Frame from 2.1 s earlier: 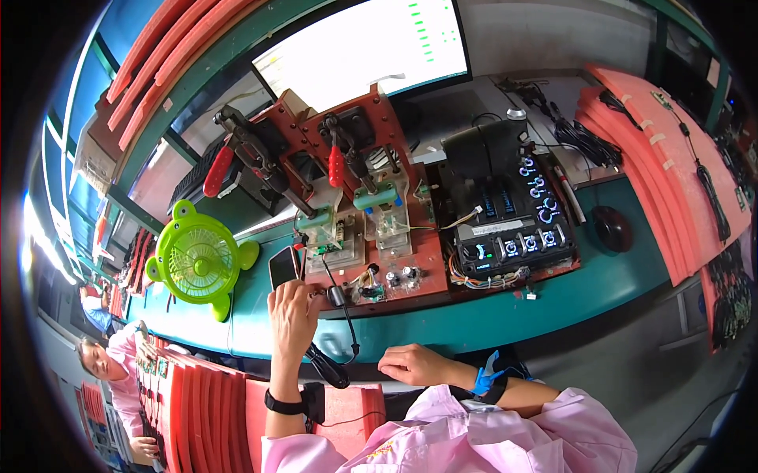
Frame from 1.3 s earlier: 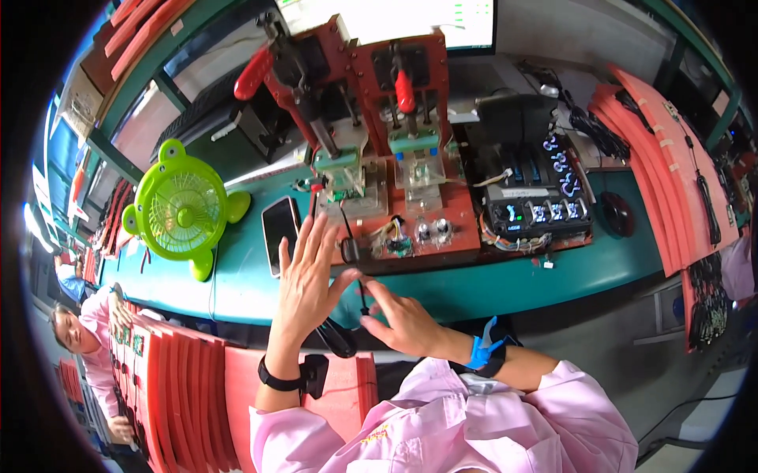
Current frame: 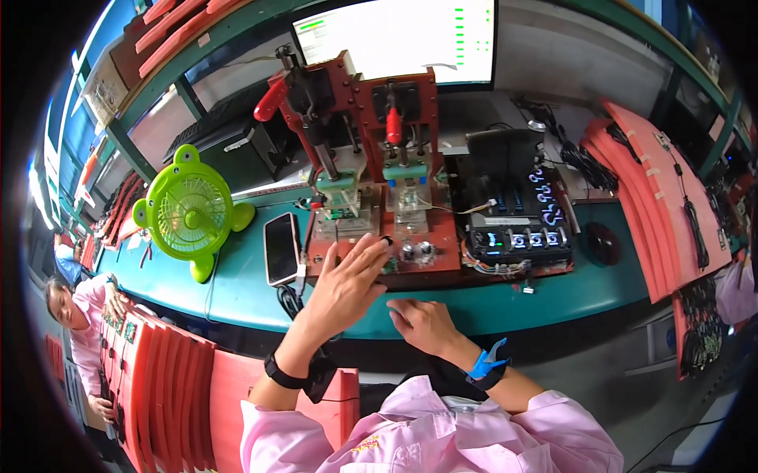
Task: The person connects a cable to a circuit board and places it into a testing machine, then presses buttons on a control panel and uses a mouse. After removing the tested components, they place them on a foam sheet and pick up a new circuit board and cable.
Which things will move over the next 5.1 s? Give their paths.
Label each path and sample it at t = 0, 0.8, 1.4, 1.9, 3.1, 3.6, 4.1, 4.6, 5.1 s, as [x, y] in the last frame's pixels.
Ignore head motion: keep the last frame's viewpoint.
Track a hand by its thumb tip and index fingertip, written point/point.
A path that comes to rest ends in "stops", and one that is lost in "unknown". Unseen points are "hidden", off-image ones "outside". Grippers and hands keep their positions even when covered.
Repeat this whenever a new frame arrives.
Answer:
left hand: [379, 289]/[386, 260] [364, 258]/[366, 253] [376, 258]/[373, 249] [363, 260]/[351, 234] [410, 286]/[401, 246] [398, 291]/[395, 241] [423, 285]/[425, 234] [413, 285]/[418, 231] [412, 249]/[413, 227]
right hand: [394, 315]/[390, 295] [416, 320]/[415, 317] [420, 309]/[420, 307] [403, 286]/[397, 245] [426, 325]/[425, 319] [421, 332]/[421, 326] [424, 329]/[425, 325] [417, 329]/[419, 323] [418, 331]/[422, 324]

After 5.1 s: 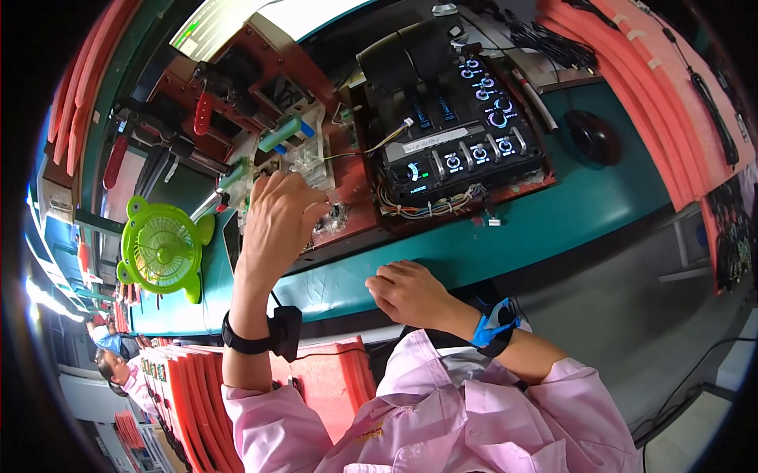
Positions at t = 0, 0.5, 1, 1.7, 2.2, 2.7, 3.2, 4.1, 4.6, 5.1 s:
left hand: [322, 216]/[316, 191] [323, 212]/[316, 208] [328, 217]/[325, 207] [404, 270]/[386, 284] [400, 273]/[384, 286] [400, 271]/[384, 282] [393, 267]/[379, 280] [397, 271]/[382, 283] [405, 275]/[391, 285] [411, 277]/[396, 286]
right hand: [376, 298]/[378, 289] [375, 296]/[373, 288] [377, 289]/[378, 284] [337, 197]/[342, 193] [338, 205]/[340, 199] [337, 197]/[335, 190] [334, 209]/[334, 200] [414, 182]/[417, 166] [407, 181]/[411, 171] [443, 174]/[445, 168]

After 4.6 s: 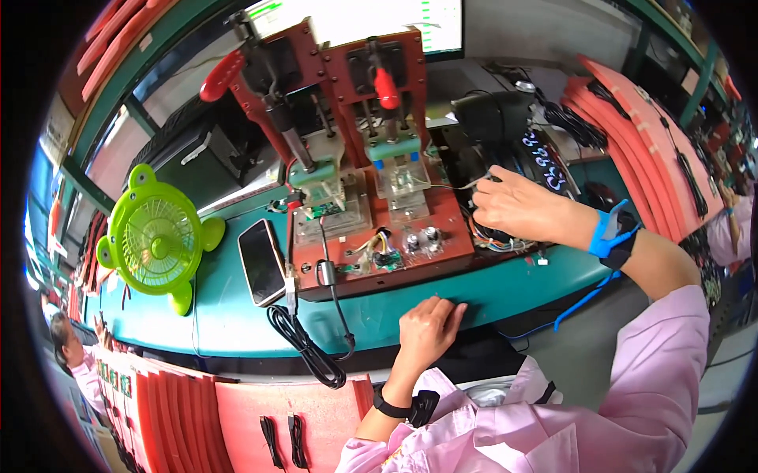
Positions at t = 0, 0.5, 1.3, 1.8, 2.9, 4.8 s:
right hand: [485, 220]/[490, 213] [509, 220]/[512, 215] [551, 196]/[553, 195] [564, 184]/[569, 172] [550, 166]/[557, 161] [547, 130]/[548, 124]

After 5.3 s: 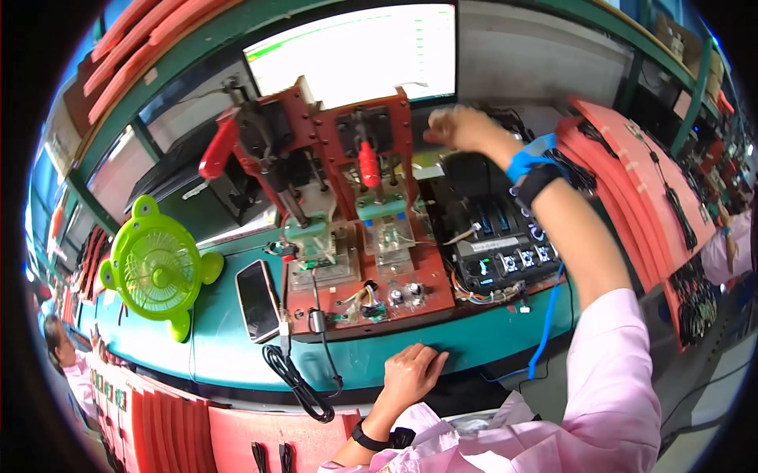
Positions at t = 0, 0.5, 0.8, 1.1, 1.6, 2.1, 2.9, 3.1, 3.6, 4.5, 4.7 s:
black throttle lever handle: [476, 171] [459, 163] [478, 162] [468, 171] [497, 142] [483, 176] [471, 163] [451, 161] [476, 146] [490, 147] [458, 161]
left hand: [445, 354]/[433, 359] [442, 359]/[431, 365] [449, 350]/[438, 357] [451, 350]/[434, 358] [462, 347]/[444, 355] [445, 359]/[434, 364] [447, 353]/[434, 360] [444, 354]/[430, 362] [458, 349]/[442, 355] [461, 350]/[444, 357] [450, 356]/[434, 364]
right hand: [426, 136]/[440, 130] [411, 147]/[433, 144] [427, 145]/[449, 147] [480, 204]/[462, 162] [486, 156]/[469, 131] [484, 256]/[488, 199] [422, 153]/[439, 149] [411, 152]/[425, 146] [444, 139]/[452, 134] [460, 134]/[468, 130] [420, 144]/[430, 143]

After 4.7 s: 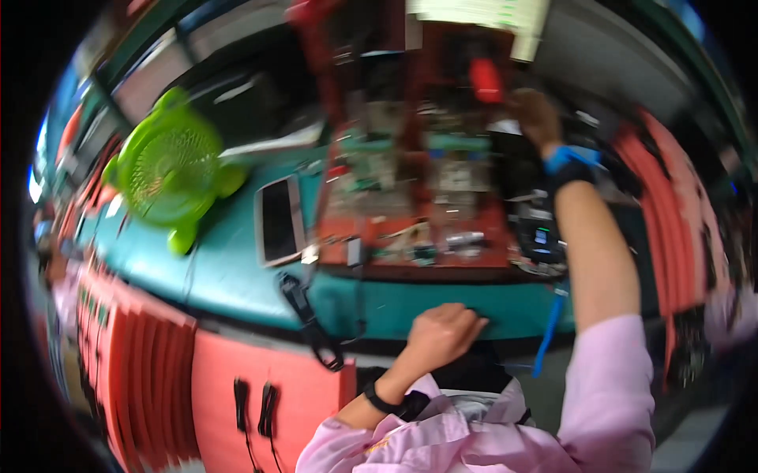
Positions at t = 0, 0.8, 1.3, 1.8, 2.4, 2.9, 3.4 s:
black throttle lever handle: [539, 128] [558, 139] stops
left hand: [483, 323]/[465, 327] [471, 310]/[458, 315] [466, 316]/[456, 323] [470, 315]/[459, 320] stops
right hand: [505, 99]/[512, 101] [629, 247]/[646, 226] [618, 247]/[625, 234] stops

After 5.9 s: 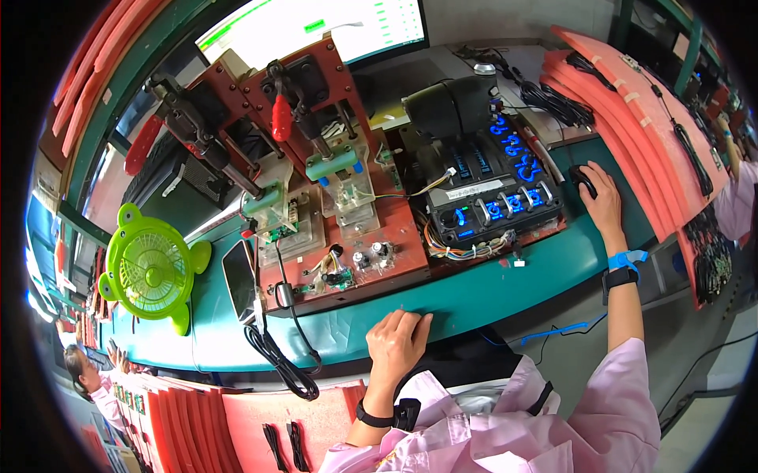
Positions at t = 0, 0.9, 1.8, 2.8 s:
black coiled USB cable with circuit board: [281, 358] [281, 358] [287, 370] [289, 325]
right hand: [585, 186]/[586, 169] [580, 183]/[582, 167] [583, 222]/[580, 229] [300, 346]/[302, 344]

